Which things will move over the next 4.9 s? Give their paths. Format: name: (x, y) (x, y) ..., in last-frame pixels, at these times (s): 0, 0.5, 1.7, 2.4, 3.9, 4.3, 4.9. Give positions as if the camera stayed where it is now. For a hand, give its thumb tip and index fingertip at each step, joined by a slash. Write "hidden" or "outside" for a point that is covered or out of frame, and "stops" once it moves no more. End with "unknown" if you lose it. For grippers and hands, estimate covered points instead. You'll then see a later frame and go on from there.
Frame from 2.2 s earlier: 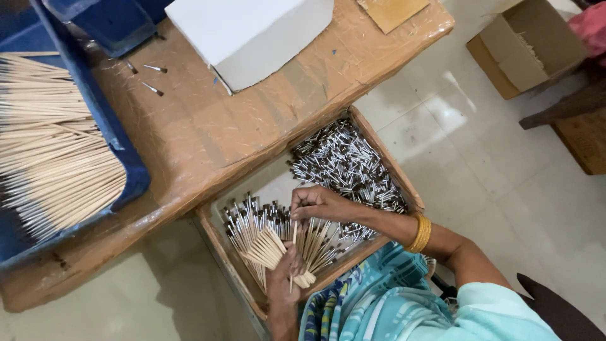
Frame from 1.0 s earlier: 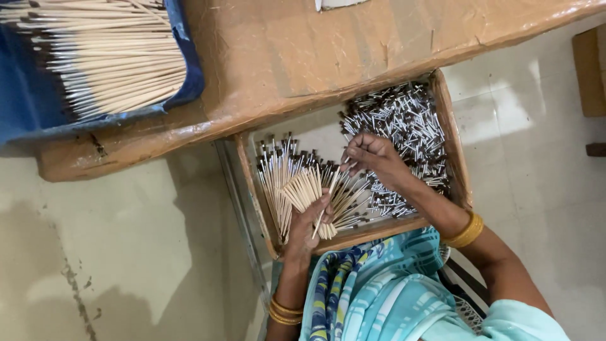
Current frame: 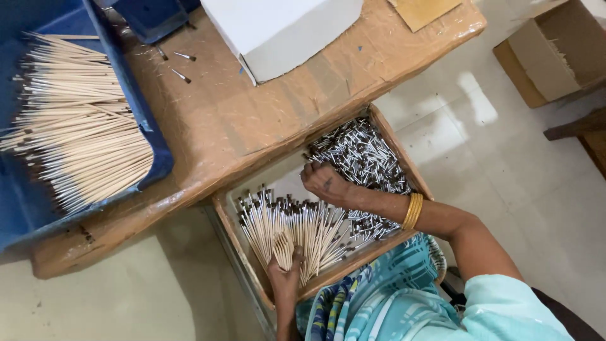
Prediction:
left hand: (300, 249)/(289, 245) (298, 255)/(296, 250) (302, 248)/(307, 241) (299, 255)/(295, 248) (290, 253)/(285, 247) (294, 249)/(294, 241) (304, 253)/(298, 242)
right hand: (322, 184)/(316, 175) (321, 185)/(316, 174) (316, 203)/(315, 207) (310, 191)/(300, 183) (293, 190)/(294, 184) (300, 205)/(301, 209) (304, 215)/(306, 219)

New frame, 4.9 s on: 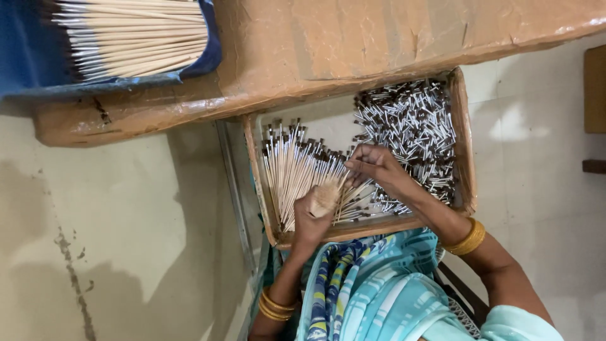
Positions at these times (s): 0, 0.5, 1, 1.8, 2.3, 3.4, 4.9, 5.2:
bundle of wooden brush handles: (323, 200) (304, 193) (312, 186) (309, 190) (310, 184) (298, 193) (305, 196) (309, 189)
left hand: (336, 203)/(334, 189) (318, 198)/(317, 194) (332, 190)/(335, 187) (323, 192)/(317, 181) (328, 188)/(331, 179) (312, 197)/(310, 190) (319, 200)/(318, 191) (328, 193)/(332, 187)
right hand: (350, 163)/(351, 168) (366, 121)/(357, 112) (359, 147)/(359, 150) (367, 136)/(357, 118) (360, 139)/(357, 143) (359, 118)/(352, 104) (350, 119)/(352, 113) (355, 144)/(353, 148)

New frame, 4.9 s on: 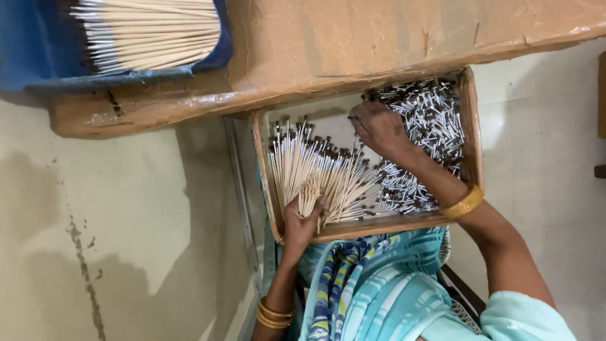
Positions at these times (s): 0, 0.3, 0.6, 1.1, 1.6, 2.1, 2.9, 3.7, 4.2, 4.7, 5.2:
bundle of wooden brush handles: (308, 197) (313, 190) (316, 191) (315, 193) (309, 199) (306, 189) (313, 189) (341, 299) (335, 286) (328, 272) (320, 179)
left hand: (322, 201)/(321, 192) (332, 195)/(336, 189) (341, 195)/(340, 188) (340, 200)/(336, 191) (323, 203)/(319, 192) (323, 195)/(327, 191) (333, 194)/(336, 186) (315, 280)/(321, 274) unknown
right hand: (355, 121)/(357, 115) (360, 146)/(357, 150) (359, 157)/(359, 159) (359, 166)/(360, 168) (369, 146)/(364, 139) (356, 134)/(355, 131) (363, 150)/(361, 156) (333, 187)/(330, 176) (373, 134)/(374, 124) (371, 136)/(360, 118) (363, 147)/(360, 150)

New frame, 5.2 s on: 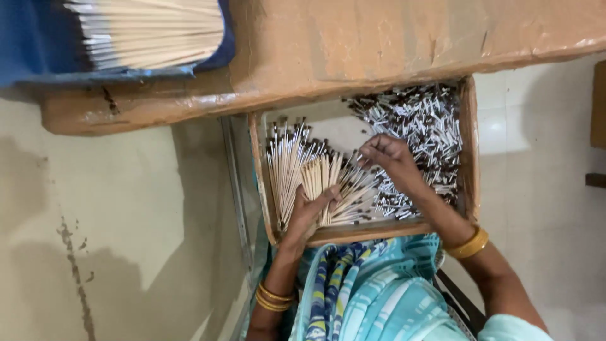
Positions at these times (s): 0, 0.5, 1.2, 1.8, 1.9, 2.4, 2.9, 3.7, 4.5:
bundle of wooden brush handles: (320, 181) (317, 188) (307, 197) (319, 193) (320, 193) (321, 199) (314, 194) (321, 193) (320, 193)
left hand: (330, 189)/(334, 184) (337, 196)/(339, 188) (323, 204)/(321, 195) (338, 198)/(341, 189) (340, 198)/(343, 190) (331, 207)/(332, 194) (329, 195)/(331, 190) (344, 199)/(347, 189) (335, 198)/(327, 181)
right hand: (366, 149)/(362, 152) (375, 153)/(373, 158) (380, 148)/(374, 137) (373, 153)/(371, 156) (374, 154)/(372, 158) (369, 134)/(366, 126) (384, 125)/(378, 116) (376, 158)/(374, 160) (364, 137)/(360, 117)

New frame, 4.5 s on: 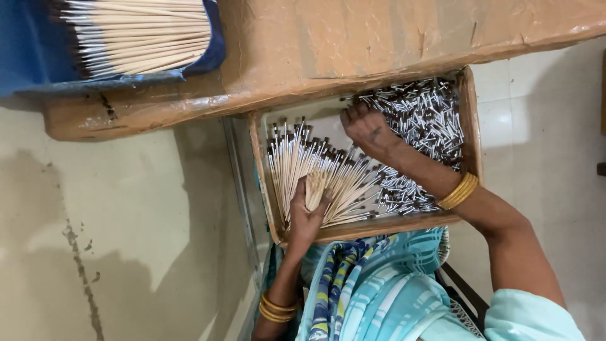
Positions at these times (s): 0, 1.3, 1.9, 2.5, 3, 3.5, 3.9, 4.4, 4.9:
bundle of wooden brush handles: (314, 190) (331, 203) (302, 189) (318, 197) (300, 197) (303, 189) (319, 197) (306, 197) (307, 187)
left hand: (329, 195)/(321, 179) (329, 212)/(329, 191) (319, 196)/(318, 195) (330, 198)/(328, 187) (317, 202)/(312, 189) (322, 196)/(327, 186) (326, 203)/(327, 191) (317, 204)/(317, 194) (327, 192)/(330, 183)
right hand: (357, 135)/(352, 115) (354, 164)/(351, 165) (355, 129)/(357, 124) (347, 162)/(345, 167) (352, 150)/(342, 137) (347, 149)/(345, 153) (342, 164)/(343, 168) (359, 125)/(355, 109) (362, 149)/(359, 154)

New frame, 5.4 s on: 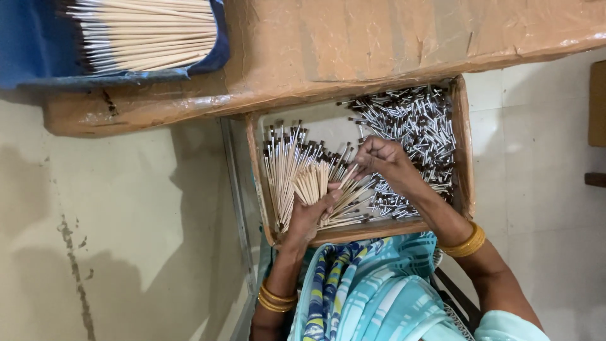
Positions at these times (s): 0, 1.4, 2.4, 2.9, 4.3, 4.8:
left hand: (336, 194)/(337, 185) (330, 193)/(332, 187) (316, 200)/(316, 186) (328, 186)/(330, 179) (333, 195)/(334, 186) (333, 194)/(333, 187)
right hand: (360, 155)/(358, 159) (358, 145)/(354, 146) (365, 130)/(357, 115) (361, 131)/(358, 133) (359, 147)/(355, 149) (364, 152)/(362, 156)

